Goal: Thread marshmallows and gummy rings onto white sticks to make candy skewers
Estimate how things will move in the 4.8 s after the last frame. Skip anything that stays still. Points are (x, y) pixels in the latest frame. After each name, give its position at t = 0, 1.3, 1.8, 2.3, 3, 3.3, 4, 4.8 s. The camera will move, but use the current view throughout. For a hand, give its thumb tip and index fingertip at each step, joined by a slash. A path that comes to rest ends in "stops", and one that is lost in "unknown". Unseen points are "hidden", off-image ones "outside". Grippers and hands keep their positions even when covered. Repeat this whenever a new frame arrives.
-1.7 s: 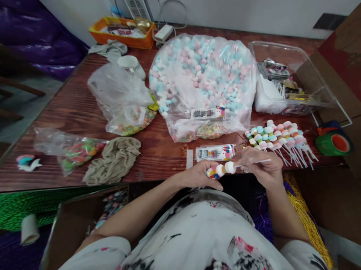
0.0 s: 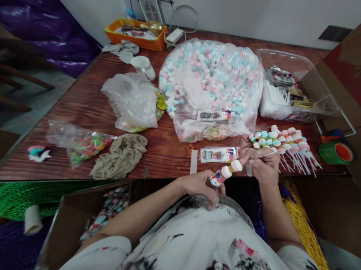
marshmallow candy skewer: (228, 171) (225, 173) (226, 172) (224, 170) (223, 168) (219, 169) (213, 168) (215, 163)
clear printed candy sleeve: (215, 179) (209, 166) (213, 174) (213, 172) (211, 167) (209, 165) (204, 161) (209, 153)
left hand: (219, 202)/(223, 197) (220, 173)/(210, 169) (217, 175)/(215, 175) (225, 192)/(225, 169) (216, 182)/(221, 160) (220, 175)/(215, 172) (210, 160)/(204, 163) (209, 154)/(210, 145)
right hand: (251, 162)/(254, 159) (251, 179)/(253, 180) (249, 176)/(251, 178) (244, 165)/(249, 164) (243, 170)/(246, 170) (237, 177)/(240, 176) (237, 192)/(234, 181) (228, 178)/(223, 183)

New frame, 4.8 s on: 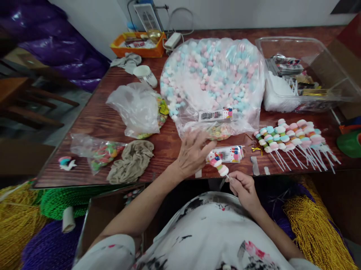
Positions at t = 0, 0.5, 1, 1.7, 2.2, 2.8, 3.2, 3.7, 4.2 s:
marshmallow candy skewer: (218, 164) (204, 167) (208, 159) (201, 150) (204, 144) (202, 150) (200, 151) (197, 152) (194, 151)
clear printed candy sleeve: (210, 154) (178, 143) (186, 142) (185, 137) (195, 130) (187, 137) (185, 139) (189, 144) (190, 146)
left hand: (210, 156)/(211, 146) (196, 154)/(210, 153) (199, 143)/(205, 153) (190, 143)/(201, 139) (218, 156)/(216, 145) (199, 136)/(199, 144) (187, 134)/(195, 134) (183, 127)/(190, 140) (184, 131)/(193, 143)
right hand: (231, 178)/(227, 184) (220, 179)/(218, 184) (222, 175)/(218, 173) (215, 168)/(215, 173) (217, 165)/(214, 169) (216, 166)/(212, 167) (214, 164)/(212, 168) (214, 165)/(210, 166) (210, 165)/(205, 167)

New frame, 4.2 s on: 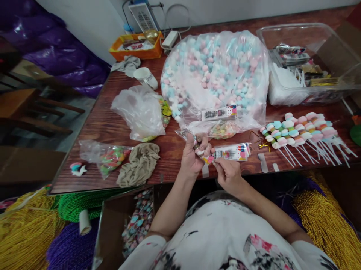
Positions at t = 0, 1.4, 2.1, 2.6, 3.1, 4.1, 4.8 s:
marshmallow candy skewer: (200, 151) (207, 149) (219, 168) (219, 170) (219, 183) (225, 153) (232, 145)
clear printed candy sleeve: (196, 146) (206, 143) (219, 168) (219, 170) (221, 163) (226, 151) (233, 143)
left hand: (189, 131)/(199, 143) (215, 156)/(217, 162) (225, 178)/(222, 165) (223, 176)/(218, 184) (220, 188)/(215, 193) (217, 166)/(216, 174) (230, 165)/(230, 169)
right hand: (217, 164)/(212, 166) (223, 166)/(218, 162) (225, 166)/(225, 167) (227, 165)/(219, 164) (226, 178)/(222, 181) (254, 132)/(251, 133) (236, 163)/(230, 161)

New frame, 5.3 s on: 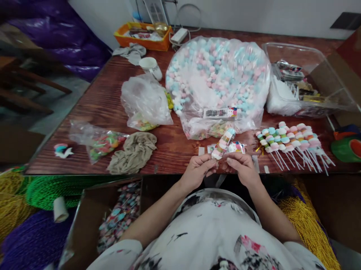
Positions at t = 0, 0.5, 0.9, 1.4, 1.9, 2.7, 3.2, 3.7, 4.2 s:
marshmallow candy skewer: (223, 144) (218, 147) (223, 147) (228, 148) (239, 190) (237, 214) (219, 134) (214, 161) (193, 178)
clear printed candy sleeve: (225, 142) (219, 145) (225, 144) (230, 146) (241, 191) (239, 216) (218, 131) (214, 161) (193, 177)
gold twist tie: (225, 159) (223, 162) (215, 161) (219, 163) (219, 182) (221, 166) (222, 155) (210, 171) (195, 189)
left hand: (219, 161)/(217, 168) (214, 161)/(210, 171) (215, 164)/(215, 171) (217, 160)/(212, 172) (220, 186)/(216, 191) (216, 194)/(211, 197) (226, 185)/(232, 176) (212, 176)/(221, 155) (200, 169)/(200, 161)
right hand: (227, 160)/(223, 159) (225, 169)/(223, 168) (221, 164)/(208, 158) (220, 165)/(222, 166) (224, 183)/(225, 186) (221, 193)/(221, 192) (227, 157)/(225, 162) (222, 165)/(219, 169) (197, 189)/(201, 191)

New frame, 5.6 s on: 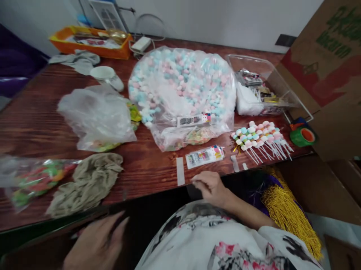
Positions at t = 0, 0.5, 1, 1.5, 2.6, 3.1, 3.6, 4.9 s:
marshmallow candy skewer: hidden hidden (252, 134) (259, 153) (216, 155) (232, 165) (229, 153) (232, 164)
clear printed candy sleeve: (205, 156) (208, 153) (214, 150) (213, 152) (209, 152) (204, 157) (206, 156) (213, 169)
left hand: (126, 225)/(132, 211) (206, 163)/(207, 163) (209, 158)/(210, 158) (205, 160)/(207, 163) (204, 156)/(199, 157) (192, 158)/(192, 162) (203, 162)/(201, 165) (209, 170)/(209, 175)
right hand: (196, 183)/(191, 184) (262, 158)/(264, 151) (258, 136)/(256, 135) (277, 155)/(275, 152) (226, 163)/(216, 157) (228, 160)/(224, 162) (262, 151)/(255, 149) (258, 149)/(254, 151)

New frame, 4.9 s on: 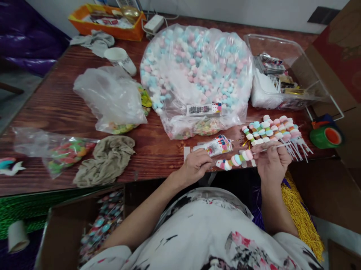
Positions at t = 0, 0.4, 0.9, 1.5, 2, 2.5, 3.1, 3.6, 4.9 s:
marshmallow candy skewer: (238, 160) (237, 159) (233, 168) (241, 161) (236, 157) (234, 163) (231, 174) (225, 170) (225, 162)
clear printed candy sleeve: (217, 163) (218, 164) (216, 170) (213, 162) (210, 161) (212, 166) (208, 163) (207, 163) (209, 167)
left hand: (213, 163)/(213, 167) (213, 166)/(214, 169) (214, 170)/(214, 174) (210, 167)/(208, 169) (209, 166)/(207, 166) (210, 168)/(210, 172) (206, 166)/(204, 168) (201, 167)/(199, 169) (205, 173)/(205, 175)
right hand: (269, 147)/(265, 149) (266, 143)/(261, 146) (267, 160)/(259, 160) (283, 157)/(276, 157) (277, 149)/(272, 150) (273, 155)/(265, 155) (234, 170)/(224, 167) (221, 164)/(219, 169) (255, 159)/(250, 156)

